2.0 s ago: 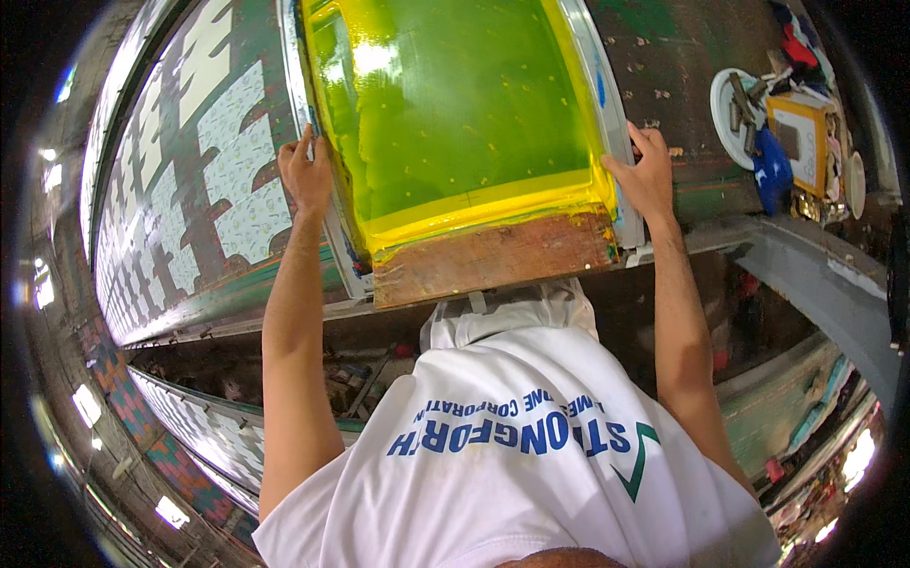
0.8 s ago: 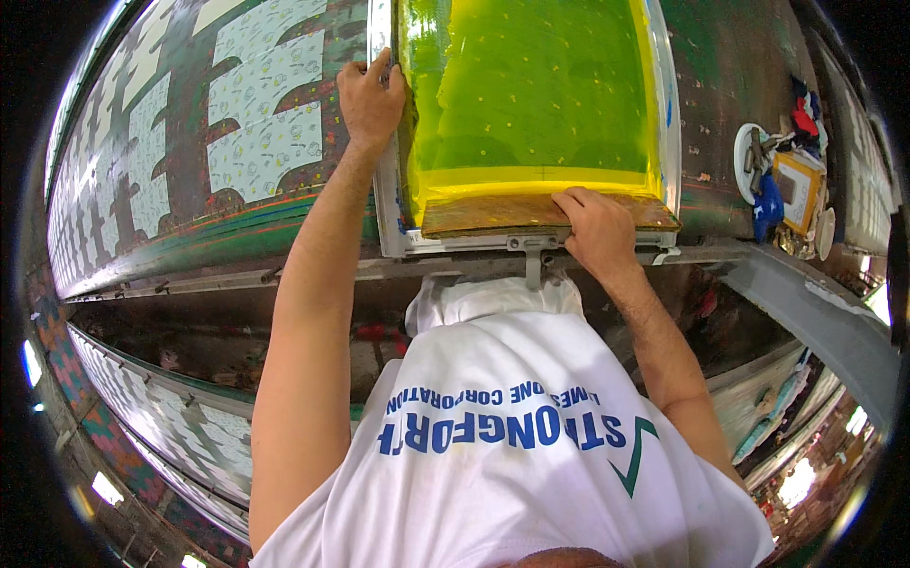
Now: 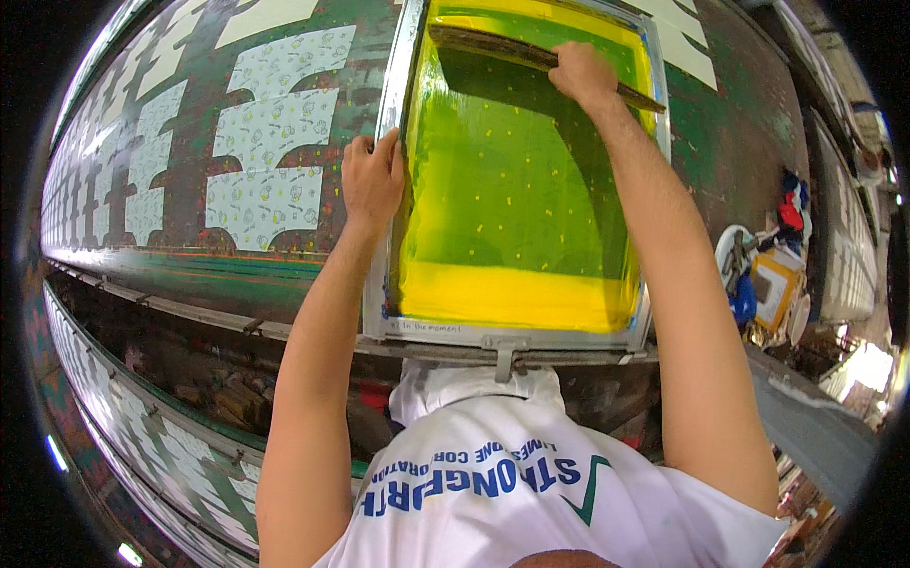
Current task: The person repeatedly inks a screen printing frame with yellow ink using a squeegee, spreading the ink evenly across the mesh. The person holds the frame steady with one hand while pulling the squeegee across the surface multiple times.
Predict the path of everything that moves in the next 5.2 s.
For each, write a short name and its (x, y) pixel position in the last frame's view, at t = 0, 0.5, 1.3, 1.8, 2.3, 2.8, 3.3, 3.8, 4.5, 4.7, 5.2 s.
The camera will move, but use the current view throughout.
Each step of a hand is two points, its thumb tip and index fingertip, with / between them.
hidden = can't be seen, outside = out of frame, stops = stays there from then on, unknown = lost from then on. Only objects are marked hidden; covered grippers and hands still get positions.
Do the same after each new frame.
aluminum screen printing frame with yellow-green mesh: (523, 170) (523, 175) (519, 171) (525, 176) (525, 173) (526, 163) (525, 166) (534, 153) (443, 191) (382, 258) (338, 438)
wooden squeegee: (547, 61) (543, 48) (524, 5) (511, 166) (528, 294) (526, 300) (513, 331) (507, 327) (498, 388) (488, 419) (482, 463)
left hand: (397, 148)/(395, 131) (390, 152)/(389, 134) (385, 160)/(390, 136) (367, 168)/(383, 133) (401, 141)/(389, 123) (406, 140)/(389, 120) (396, 143)/(381, 121) (380, 160)/(363, 135) (249, 293)/(222, 269) (242, 383)/(214, 371) (333, 501)/(316, 504)
right hand: (556, 72)/(560, 62) (555, 56)/(550, 42) (545, 19)/(545, 13) (531, 163)/(517, 159) (546, 307)/(538, 287) (550, 310)/(538, 291) (531, 349)/(522, 318) (628, 254)/(651, 235) (595, 242)/(603, 205) (557, 259)/(554, 215) (428, 357)/(404, 330)

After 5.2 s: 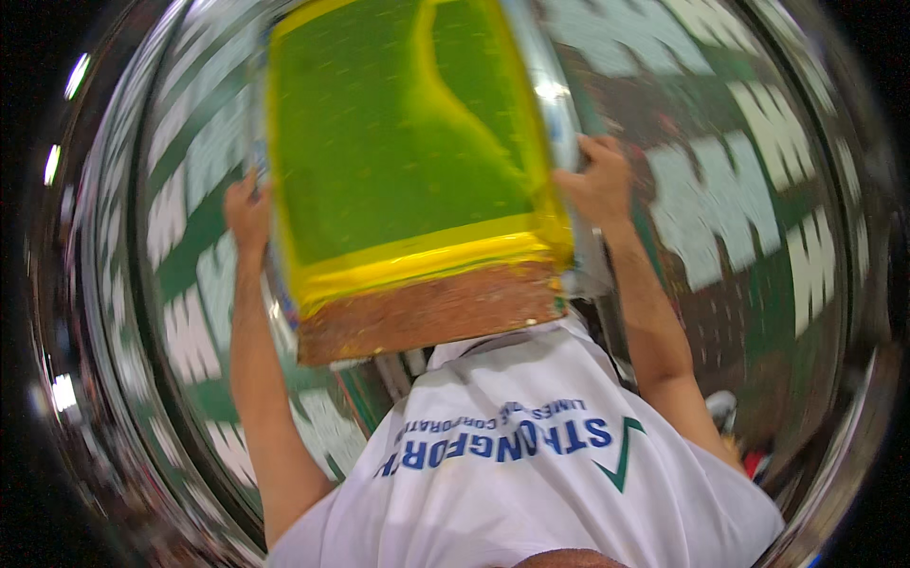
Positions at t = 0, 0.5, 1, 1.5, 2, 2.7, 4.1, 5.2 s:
aluminum screen printing frame with yellow-green mesh: (405, 135) (325, 243) (311, 334) (342, 398) (356, 393) (373, 383) (366, 381) (359, 389)
wooden squeegee: (431, 312) (447, 348) (476, 353) (472, 381) (465, 368) (482, 365) (457, 378) (257, 392)
left hand: (269, 188)/(257, 171) (281, 335)/(263, 331) (321, 439)/(302, 448) (364, 490)/(351, 501) (375, 474)/(364, 487) (389, 468)/(377, 480) (384, 460)/(368, 464) (399, 466)/(380, 470)
right hand: (563, 173)/(572, 146) (457, 155)/(451, 126) (391, 183)/(371, 157) (350, 271)/(326, 255) (350, 272)/(318, 252) (375, 279)/(344, 258) (468, 369)/(450, 381) (270, 401)/(264, 396)

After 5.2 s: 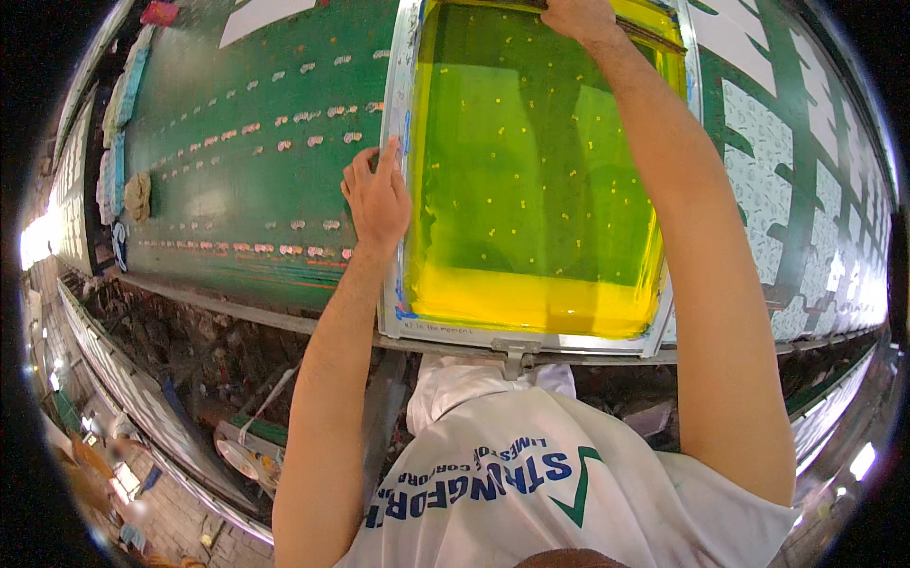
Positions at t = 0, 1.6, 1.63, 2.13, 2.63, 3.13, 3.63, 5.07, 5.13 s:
aluminum screen printing frame with yellow-green mesh: (537, 163) (541, 191) (543, 190) (547, 175) (525, 151) (551, 154) (590, 150) (736, 227) (736, 230)
wooden squeegee: (569, 11) (537, 297) (537, 298) (530, 319) (501, 303) (520, 325) (549, 334) (704, 335) (705, 336)
left hand: (395, 170)/(394, 140) (413, 151)/(402, 124) (413, 152)/(402, 126) (404, 147)/(395, 120) (383, 147)/(377, 123) (379, 151)/(371, 126) (388, 141)/(377, 116) (637, 184)/(635, 159) (639, 184)/(637, 159)
right hand: (549, 22)/(556, 15) (549, 310)/(534, 286) (549, 310)/(534, 287) (538, 330)/(527, 302) (614, 310)/(627, 283) (649, 264)/(670, 245) (689, 276)/(712, 251) (770, 291)/(783, 274) (771, 292)/(786, 274)

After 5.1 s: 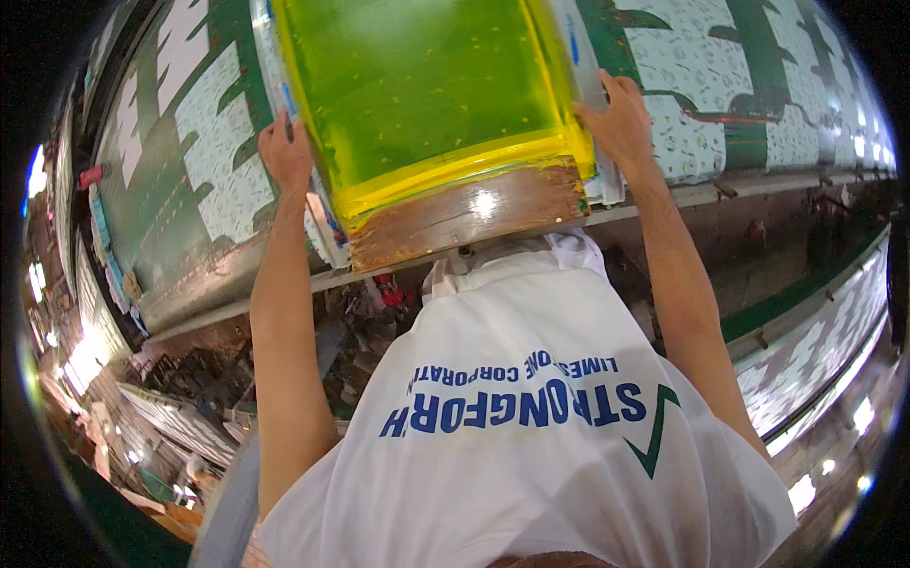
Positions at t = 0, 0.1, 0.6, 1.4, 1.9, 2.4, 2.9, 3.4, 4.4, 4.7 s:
aluminum screen printing frame with yellow-green mesh: (424, 71) (422, 74) (430, 64) (416, 55) (411, 55) (411, 53) (415, 60) (426, 66) (419, 50) (419, 46)
wooden squeegee: (466, 213) (466, 213) (458, 206) (424, 59) outside outside (425, 61) (457, 163) (467, 212) (465, 215)
left hand: (298, 122)/(282, 109) (300, 120)/(284, 107) (309, 109)/(293, 96) (308, 109)/(301, 96) (305, 122)/(297, 106) (304, 122)/(295, 108) (303, 112)/(298, 99) (312, 101)/(300, 90) (297, 117)/(283, 104) (297, 121)/(283, 107)
right hand: (581, 107)/(603, 75) (579, 108)/(601, 71) (496, 216)/(460, 194) (438, 69)/(429, 54) outside outside (438, 58)/(425, 53) (476, 174)/(455, 155) (606, 114)/(614, 91) (580, 113)/(599, 85)

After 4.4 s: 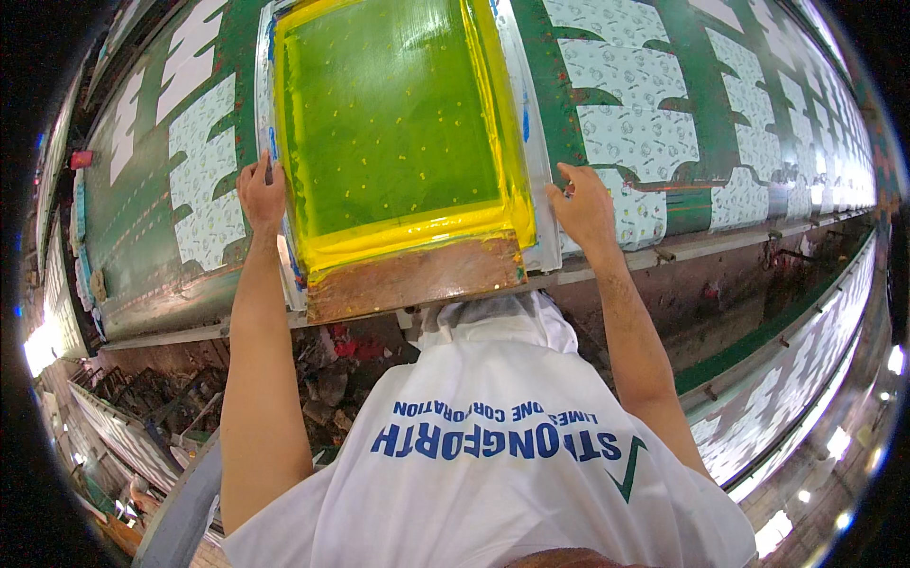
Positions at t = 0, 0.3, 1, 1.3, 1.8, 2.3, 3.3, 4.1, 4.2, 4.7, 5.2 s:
aluminum screen printing frame with yellow-green mesh: (391, 121) (392, 116) (458, 91) (573, 88) (625, 103) (621, 108) (620, 97) (616, 105) stops
wooden squeegee: (417, 277) (415, 279) (478, 272) (597, 245) (644, 245) (636, 243) (652, 223) outside outside outside (627, 103)
left hand: (276, 165)/(266, 150) (276, 169)/(265, 153) (295, 144)/(283, 126) (412, 99)/(398, 80) (485, 103)/(472, 82) (486, 107)/(475, 88) (515, 97)/(507, 84) (504, 115)/(506, 93) (505, 115)/(507, 92) (505, 114)/(508, 91) (506, 105)/(507, 87)
right hand: (551, 190)/(562, 169) (528, 189)/(549, 163) (600, 172)/(619, 143) (686, 165)/(699, 145) (711, 176)/(718, 157) (704, 174)/(712, 156) (662, 235)/(651, 207) outside outside outside (641, 106)/(628, 97)

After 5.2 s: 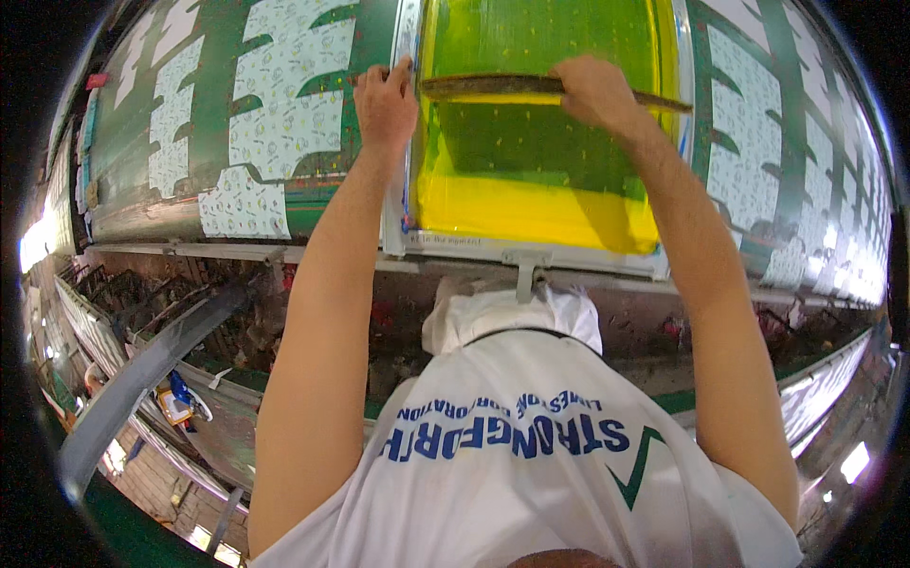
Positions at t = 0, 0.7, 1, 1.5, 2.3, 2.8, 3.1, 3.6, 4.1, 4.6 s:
aluminum screen printing frame with yellow-green mesh: (543, 92) (545, 90) (544, 94) (529, 90) (565, 88) (704, 135) (735, 152) (729, 160) (737, 167) (717, 155)
wooden squeegee: (555, 88) (546, 217) (538, 241) (512, 245) (536, 260) (681, 263) (713, 272) (709, 272) (720, 271) (727, 260)
left hand: (404, 80)/(408, 60) (421, 72)/(409, 53) (408, 76)/(400, 55) (393, 77)/(387, 59) (377, 76)/(370, 57) (573, 69)/(565, 48) (638, 102)/(633, 80) (634, 105)/(627, 83) (644, 111)/(641, 92) (654, 111)/(649, 89)
right hand: (572, 94)/(560, 82) (561, 229)/(553, 213) (547, 260)/(536, 231) (641, 209)/(659, 187) (674, 198)/(697, 177) (760, 218)/(772, 205) (771, 229)/(781, 219) (768, 230)/(777, 216) (772, 240)/(785, 226) (739, 277)/(738, 253)

